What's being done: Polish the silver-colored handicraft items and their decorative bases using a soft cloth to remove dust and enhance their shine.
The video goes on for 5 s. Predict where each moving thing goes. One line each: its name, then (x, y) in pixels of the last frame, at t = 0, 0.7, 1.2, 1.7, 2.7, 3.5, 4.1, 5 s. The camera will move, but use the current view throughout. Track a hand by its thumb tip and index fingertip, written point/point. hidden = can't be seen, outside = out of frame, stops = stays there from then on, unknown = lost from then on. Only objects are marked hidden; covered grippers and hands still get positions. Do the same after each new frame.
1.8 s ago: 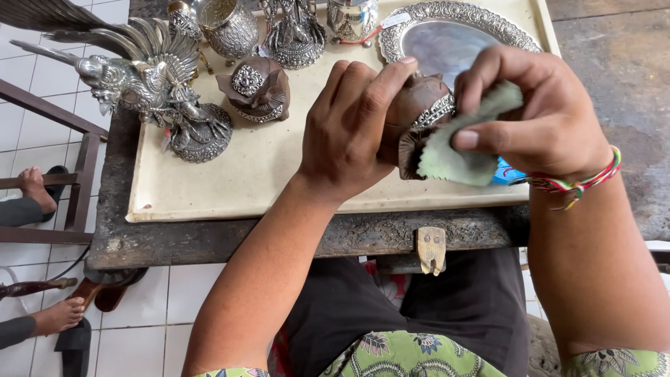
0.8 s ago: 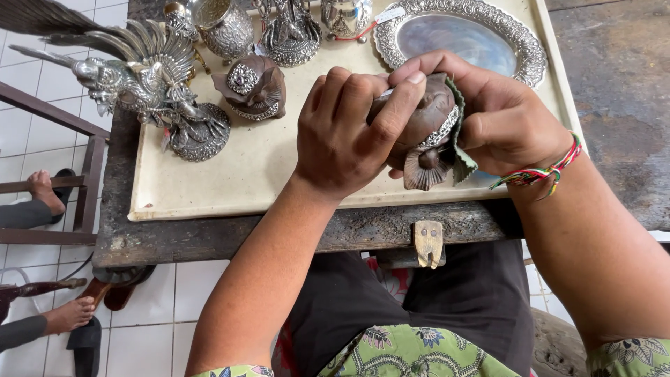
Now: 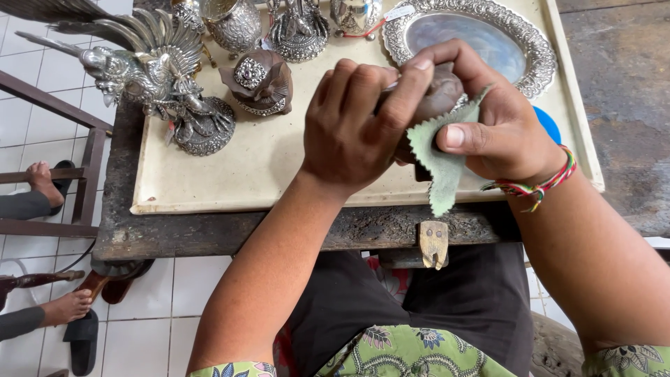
brown carved ornament with silver trim: (434, 107) (437, 113) (424, 102) (402, 106) (413, 115) (413, 116) (413, 114) (408, 125)
green polishing cloth: (442, 149) (440, 152) (443, 142) (420, 132) (420, 134) (426, 134) (423, 130) (440, 126)
left hand: (433, 92)/(419, 69) (424, 98)/(427, 78) (431, 113)/(416, 61) (423, 139)/(405, 52) (437, 185)/(415, 71) (442, 177)/(420, 76) (448, 151)/(419, 72) (444, 170)/(416, 74)
right hand: (445, 138)/(416, 75) (450, 136)/(424, 85) (443, 125)/(426, 96) (425, 106)/(395, 65) (408, 147)/(423, 105) (419, 136)/(418, 91) (413, 135)/(419, 88) (434, 124)/(411, 79)

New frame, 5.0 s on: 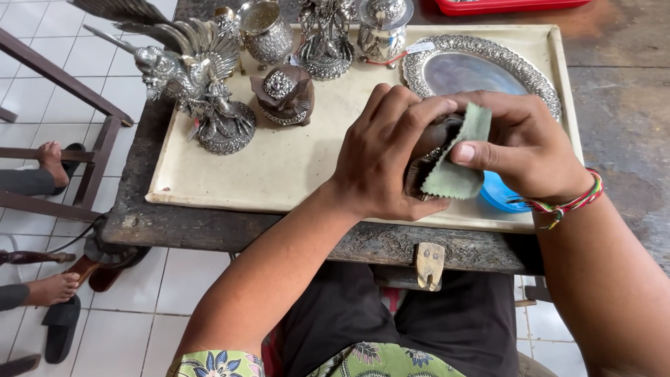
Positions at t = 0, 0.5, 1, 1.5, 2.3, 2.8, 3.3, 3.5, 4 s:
green polishing cloth: (461, 157) (458, 155) (444, 161) (448, 153) (453, 156) (449, 158) (463, 151) (448, 151) (455, 146)
right hand: (456, 155)/(438, 112) (450, 153)/(436, 110) (423, 170)/(439, 115) (443, 159)/(441, 121) (443, 159)/(440, 117) (440, 161)/(443, 123) (452, 158)/(447, 116) (436, 157)/(442, 120) (444, 154)/(447, 120)

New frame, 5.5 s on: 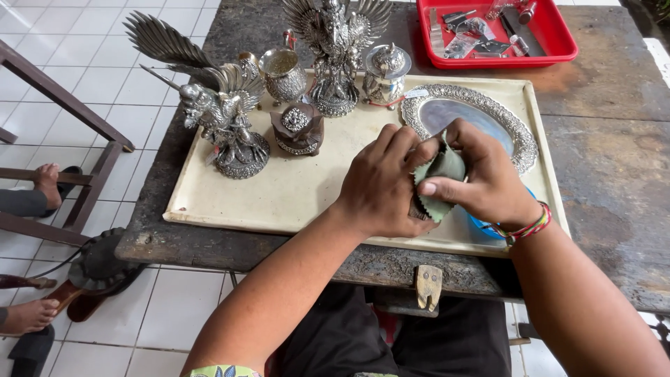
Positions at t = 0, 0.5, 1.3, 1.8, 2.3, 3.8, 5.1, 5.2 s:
green polishing cloth: (440, 180) (454, 169) (444, 174) (438, 172) (449, 166) (440, 173) (429, 176) (429, 175)
right hand: (433, 186)/(445, 154) (447, 178)/(433, 144) (439, 182)/(444, 151) (431, 172)/(438, 150) (437, 172)/(438, 155) (426, 186)/(434, 158) (454, 185)/(427, 101) (442, 166)/(422, 110)

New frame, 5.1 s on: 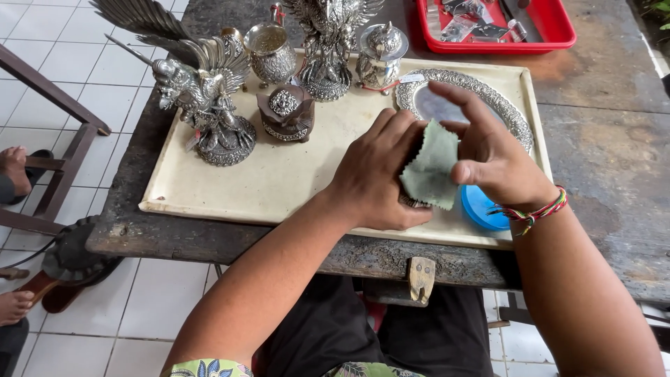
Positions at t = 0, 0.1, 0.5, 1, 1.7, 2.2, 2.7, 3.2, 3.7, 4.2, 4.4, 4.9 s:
brown carved ornament with silver trim: (412, 173) (413, 175) (407, 173) hidden hidden hidden (425, 153) (423, 159) (421, 166) (417, 168) (416, 168) (414, 157)
green polishing cloth: (431, 165) (430, 165) (437, 173) (425, 178) (427, 176) (429, 175) (433, 177) (428, 183) (440, 172) (430, 176) (435, 173) (429, 175)
right hand: (459, 175)/(430, 86) (445, 156)/(424, 96) (440, 165)/(419, 130) (422, 171)/(426, 138) (423, 174)/(434, 143) (434, 164)/(436, 141) (438, 171)/(435, 140) (428, 173)/(429, 144) (446, 160)/(426, 134) (421, 179)/(424, 146) (442, 165)/(423, 130) (426, 173)/(424, 139)

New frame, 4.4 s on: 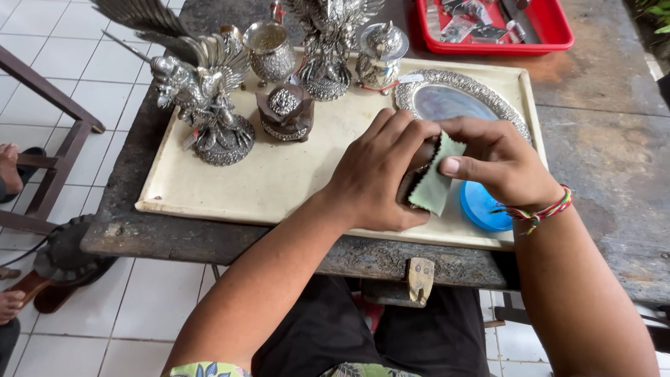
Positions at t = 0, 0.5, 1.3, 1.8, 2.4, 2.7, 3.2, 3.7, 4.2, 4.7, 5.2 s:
brown carved ornament with silver trim: (417, 170) (415, 159) (413, 141) (411, 143) (412, 137) (419, 143) (421, 152) (412, 154) (406, 152) (415, 163) (405, 155)
green polishing cloth: (435, 175) (430, 176) (437, 150) (435, 151) (433, 156) (452, 154) (453, 160) (446, 161) (441, 163) (452, 165) (440, 162)
left hand: (429, 213)/(433, 137) (429, 218)/(436, 141) (427, 190)/(432, 88) (429, 190)/(421, 100) (434, 190)/(427, 101) (453, 204)/(425, 84) (454, 212)/(420, 113) (442, 201)/(411, 113) (429, 180)/(404, 117) (447, 192)/(422, 130) (436, 182)/(416, 129)
right hand: (443, 166)/(424, 132) (427, 174)/(425, 140) (451, 136)/(428, 110) (440, 139)/(421, 111) (435, 143)/(431, 117) (460, 145)/(435, 109) (459, 155)/(442, 121) (447, 163)/(432, 125) (435, 165)/(423, 130) (441, 150)/(437, 132) (427, 150)/(424, 123)

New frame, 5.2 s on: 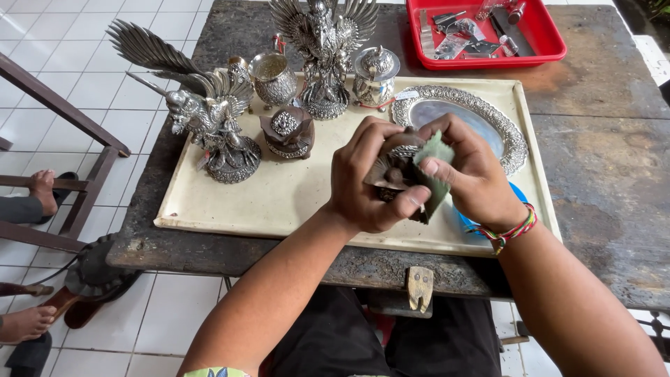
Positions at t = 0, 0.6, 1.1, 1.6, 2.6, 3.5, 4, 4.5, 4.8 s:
brown carved ornament with silver trim: (398, 168) (413, 179) (415, 193) (411, 186) (370, 138) (377, 143) (372, 138) (368, 139) (366, 136)
green polishing cloth: (433, 173) (442, 178) (436, 190) (431, 174) (403, 143) (397, 138) (392, 146) (393, 157) (387, 155)
left hand: (424, 192)/(405, 142) (442, 217)/(418, 152) (450, 232)/(423, 163) (444, 212)/(421, 153) (384, 147)/(387, 124) (399, 150)/(391, 129) (390, 146)/(387, 120) (376, 134)/(382, 120) (371, 135)/(377, 128)
right hand: (419, 161)/(417, 136) (432, 143)/(426, 140) (432, 148)/(429, 147) (425, 149)/(441, 113) (403, 199)/(396, 130) (399, 179)/(390, 108) (399, 180)/(385, 113) (402, 185)/(385, 120) (398, 184)/(384, 123)

